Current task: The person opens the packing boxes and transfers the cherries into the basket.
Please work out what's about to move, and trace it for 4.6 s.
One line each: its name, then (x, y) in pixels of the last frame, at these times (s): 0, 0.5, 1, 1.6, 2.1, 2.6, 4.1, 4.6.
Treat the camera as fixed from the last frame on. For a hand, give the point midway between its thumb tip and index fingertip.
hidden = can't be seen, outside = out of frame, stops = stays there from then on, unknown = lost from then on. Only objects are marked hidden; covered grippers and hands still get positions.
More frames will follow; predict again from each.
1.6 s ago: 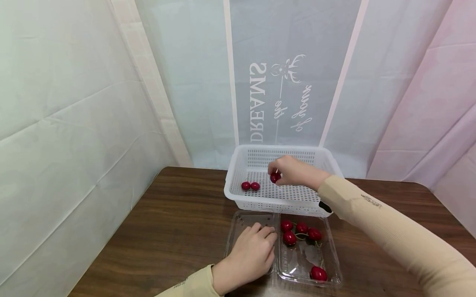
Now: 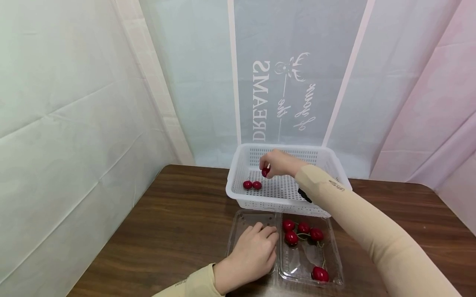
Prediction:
red cherry: (266, 172) (267, 171) (267, 173) (266, 177) (267, 180) (266, 183) stops
right hand: (269, 175) (270, 174) (270, 177) (270, 181) (270, 184) (270, 187) stops

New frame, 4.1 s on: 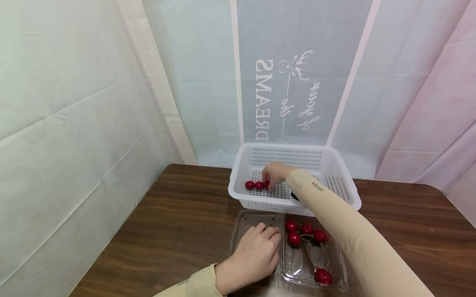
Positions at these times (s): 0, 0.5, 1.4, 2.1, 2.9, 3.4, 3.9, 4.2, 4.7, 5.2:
right hand: (272, 188) (271, 189) (270, 182) (271, 177) (274, 181) (280, 187) (287, 193) (291, 198) (303, 208) (312, 225)

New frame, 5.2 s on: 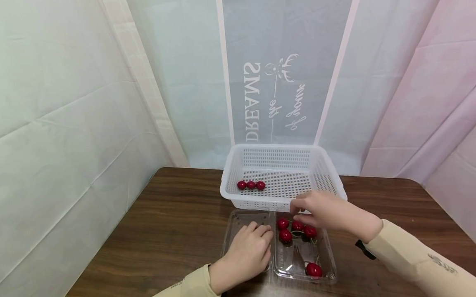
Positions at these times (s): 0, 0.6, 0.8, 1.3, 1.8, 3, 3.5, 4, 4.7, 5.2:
red cherry: (314, 270) (314, 270) (314, 270) (314, 270) (314, 270) (312, 266) (306, 261) (306, 261) (302, 248) (303, 238)
right hand: (300, 220) (307, 240) (309, 246) (310, 259) (315, 271) (313, 275) (306, 270) (306, 271) (301, 255) (302, 245)

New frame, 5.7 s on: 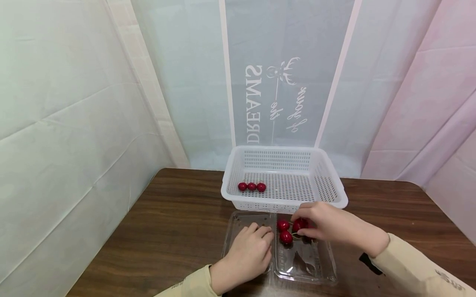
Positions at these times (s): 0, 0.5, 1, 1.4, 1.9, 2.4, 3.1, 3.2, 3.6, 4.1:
red cherry: (300, 224) (297, 216) (292, 209) (288, 203) (285, 192) (281, 182) (275, 174) (275, 173) (272, 172) (269, 171)
right hand: (299, 231) (296, 221) (291, 213) (286, 207) (283, 196) (280, 187) (276, 178) (274, 178) (271, 176) (270, 175)

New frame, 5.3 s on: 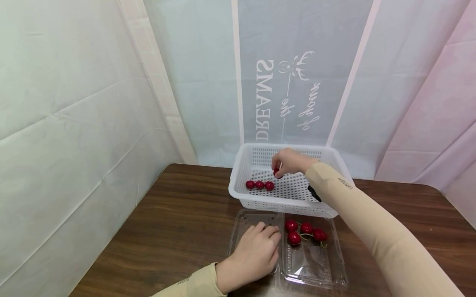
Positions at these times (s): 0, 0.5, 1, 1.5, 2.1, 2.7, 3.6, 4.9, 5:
red cherry: (277, 172) (278, 176) (280, 181) (282, 185) (281, 186) stops
right hand: (279, 176) (280, 179) (282, 183) (283, 185) (282, 187) (281, 187) (279, 182) (285, 178) (286, 179)

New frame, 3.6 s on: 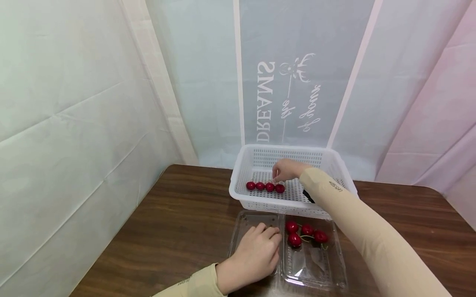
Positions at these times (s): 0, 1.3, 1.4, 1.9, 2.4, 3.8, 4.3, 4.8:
right hand: (279, 183) (285, 180) (286, 180) (292, 184) (300, 189) (318, 220) (319, 230) (321, 237)

